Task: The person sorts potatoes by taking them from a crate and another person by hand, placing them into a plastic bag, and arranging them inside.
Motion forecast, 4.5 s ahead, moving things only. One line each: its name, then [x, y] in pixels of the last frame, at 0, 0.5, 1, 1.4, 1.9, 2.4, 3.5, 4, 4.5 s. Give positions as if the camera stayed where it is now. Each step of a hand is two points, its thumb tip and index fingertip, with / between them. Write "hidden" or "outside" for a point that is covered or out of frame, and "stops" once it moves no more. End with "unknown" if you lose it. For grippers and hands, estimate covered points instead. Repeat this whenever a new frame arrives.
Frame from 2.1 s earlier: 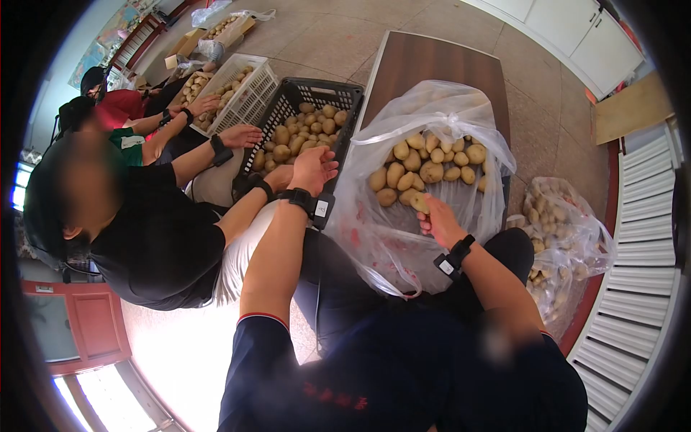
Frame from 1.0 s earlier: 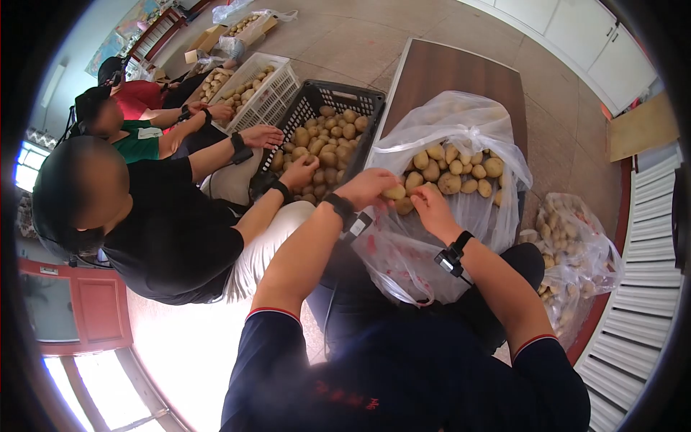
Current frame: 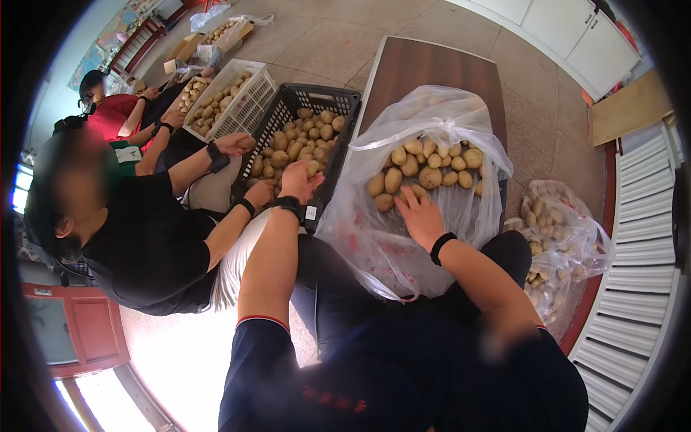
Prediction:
yellow oval potato: [403, 195] [403, 195] [400, 209] [404, 222] [404, 206] [371, 203] [315, 171] [298, 172] hidden
small yellow potato: hidden hidden hidden [403, 203] hidden hidden hidden [416, 214] [398, 208]
left hand: [306, 162]/[308, 159] [298, 163]/[302, 166] [319, 162]/[319, 160] [356, 170]/[357, 172] [367, 178]/[367, 180] [379, 185]/[380, 189] [307, 163]/[309, 163] [296, 166]/[297, 166] [344, 165]/[346, 167]
right hand: [412, 213]/[402, 199] [417, 223]/[408, 210] [416, 228]/[405, 218] [415, 231]/[407, 213] [406, 214]/[407, 194] [380, 194]/[379, 202] [414, 223]/[403, 209] [416, 222]/[414, 208] [396, 210]/[398, 214]

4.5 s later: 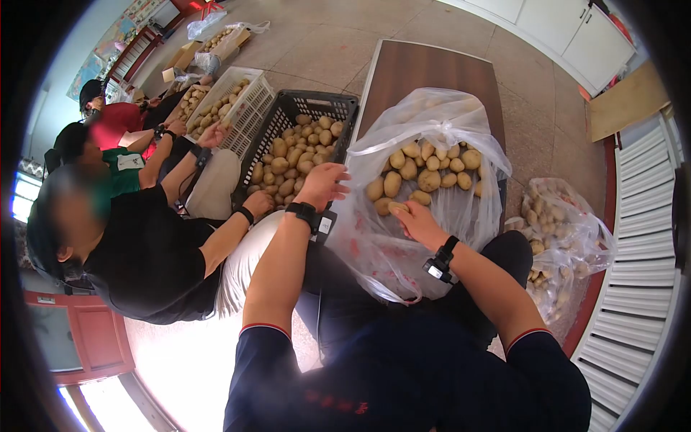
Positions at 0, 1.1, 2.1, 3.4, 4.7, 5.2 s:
small yellow potato: [397, 208] [347, 174] [303, 169] hidden hidden hidden
yellow oval potato: [420, 198] [416, 195] [420, 210] [368, 193] [297, 177] [297, 177]
large round potato: [429, 180] [429, 180] [429, 180] [429, 180] [428, 188] [428, 199]
left hand: [343, 167]/[344, 170] [347, 167]/[351, 168] [302, 169]/[300, 167] [370, 181]/[374, 184] [296, 174]/[294, 165] [291, 175]/[291, 169]
right hand: [395, 211]/[397, 215] [417, 208]/[411, 193] [423, 220]/[423, 204] [381, 195]/[380, 187] [430, 201]/[429, 188] [428, 217]/[428, 200]

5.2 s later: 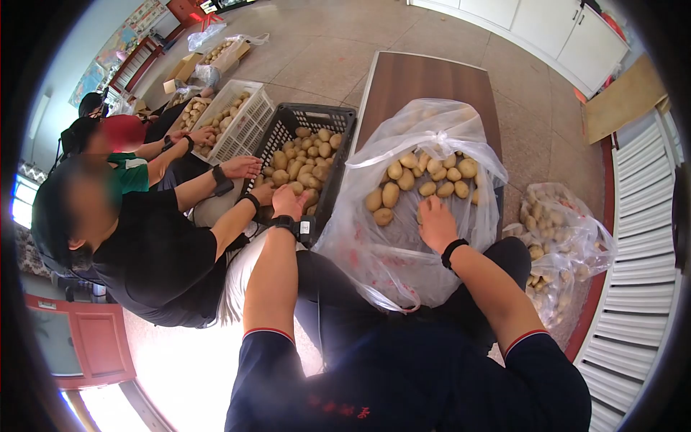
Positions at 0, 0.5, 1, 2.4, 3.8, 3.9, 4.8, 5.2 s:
large round potato: [424, 206] [420, 219] [425, 208] [344, 187] hidden hidden hidden hidden
tan oval potato: [382, 216] [382, 216] [382, 216] [382, 216] hidden hidden [424, 223] [414, 216]
large oval potato: [390, 194] [390, 194] [390, 194] [390, 194] [401, 199] [407, 201] [436, 206] [436, 206]
left hand: [291, 185]/[290, 180] [300, 182]/[304, 180] [342, 180]/[345, 180] [347, 179]/[347, 185] [309, 183]/[309, 180] [310, 183]/[310, 181] [337, 176]/[339, 177] [363, 189]/[364, 193]
right hand: [424, 224]/[424, 207] [423, 234]/[417, 216] [421, 217]/[423, 202] [400, 226]/[399, 216] [388, 226]/[380, 210] [394, 230]/[385, 214] [426, 236]/[424, 227] [410, 216]/[412, 223]

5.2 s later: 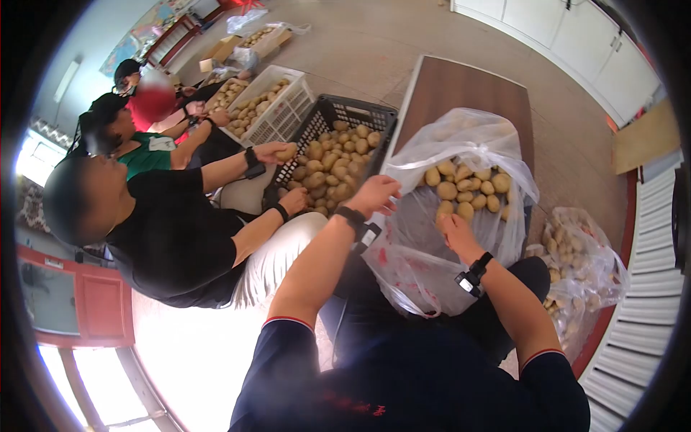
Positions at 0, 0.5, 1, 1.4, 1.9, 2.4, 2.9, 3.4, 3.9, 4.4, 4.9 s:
tan oval potato: [444, 219] [405, 213] [388, 192] [356, 179] [347, 182] hidden hidden hidden hidden hidden hidden
oblong yellow potato: [445, 207] [445, 207] [443, 210] [442, 212] [443, 216] [447, 224] [448, 226] [447, 227] [433, 219] [423, 208] [416, 204]
left hand: [400, 184]/[399, 188] [417, 195]/[418, 206] [395, 185]/[396, 190] [355, 171]/[357, 171] [343, 185]/[342, 181] [347, 190]/[338, 189] [332, 183]/[326, 174] [350, 176]/[350, 173] [396, 186]/[394, 188] [417, 210]/[419, 206] [415, 204]/[415, 199]
right hand: [441, 218]/[442, 226] [414, 204]/[411, 212] [436, 222]/[437, 207] [443, 227]/[442, 209] [444, 235]/[443, 219] [446, 242]/[444, 227] [449, 241]/[443, 231] [447, 235]/[447, 220] [431, 221]/[433, 220] [420, 215]/[420, 210] [423, 213]/[417, 213]

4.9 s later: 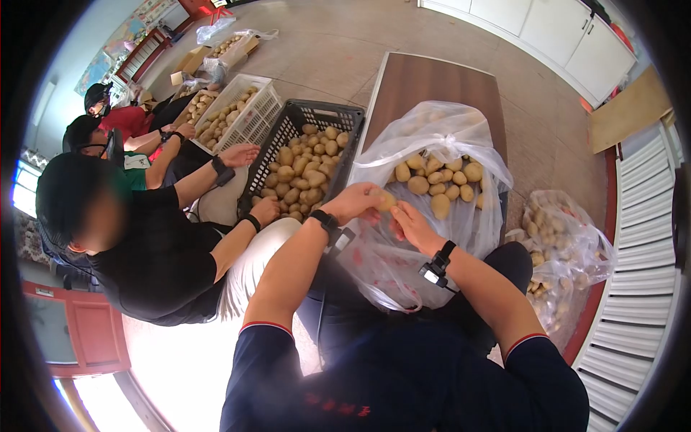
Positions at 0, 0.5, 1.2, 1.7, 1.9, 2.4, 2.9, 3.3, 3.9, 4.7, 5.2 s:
oblong yellow potato: [385, 201] [338, 179] [308, 180] hidden hidden hidden hidden hidden hidden hidden hidden
large oval potato: [439, 205] [440, 203] [435, 210] [432, 217] [432, 216] [398, 202] [361, 191] [312, 180] hidden hidden hidden
left hand: [384, 201]/[385, 196] [339, 176]/[341, 176] [310, 190]/[311, 186] [321, 173]/[323, 172] [342, 175]/[345, 177] [375, 188]/[375, 192] [361, 179]/[364, 185] [309, 173]/[311, 173] [322, 172]/[323, 176] [378, 190]/[377, 190] [367, 171]/[361, 162]
right hand: [393, 209]/[388, 210] [422, 215]/[425, 207] [436, 224]/[438, 204] [434, 230]/[435, 208] [431, 225]/[435, 204] [403, 205]/[396, 204] [404, 216]/[413, 215] [432, 237]/[451, 231] [442, 240]/[443, 241] [429, 230]/[433, 227] [441, 144]/[442, 121]

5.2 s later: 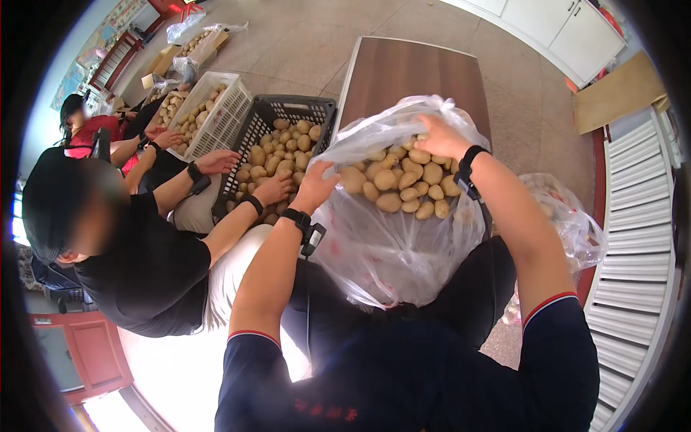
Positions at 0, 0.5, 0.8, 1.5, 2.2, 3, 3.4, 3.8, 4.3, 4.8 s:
plump tan potato: [451, 186] [451, 186] [451, 186] [451, 186] [451, 186] [445, 195] [442, 197] [406, 211] [362, 217] [342, 197]
left hand: [338, 178]/[332, 167] [339, 184]/[327, 167] [343, 189]/[330, 176] [353, 210]/[344, 209] [338, 187]/[337, 190] [333, 193]/[333, 196] [336, 197]/[335, 200] [347, 203]/[345, 203] [359, 214]/[364, 216] [332, 193]/[338, 197]
right hand: [418, 143]/[420, 116] [452, 123]/[460, 108] [447, 143]/[453, 119] [427, 229]/[433, 212] [462, 204]/[471, 193] [438, 211]/[445, 189] [441, 211]/[442, 191] [404, 218]/[407, 207] [361, 227]/[358, 208] [394, 230]/[395, 217]

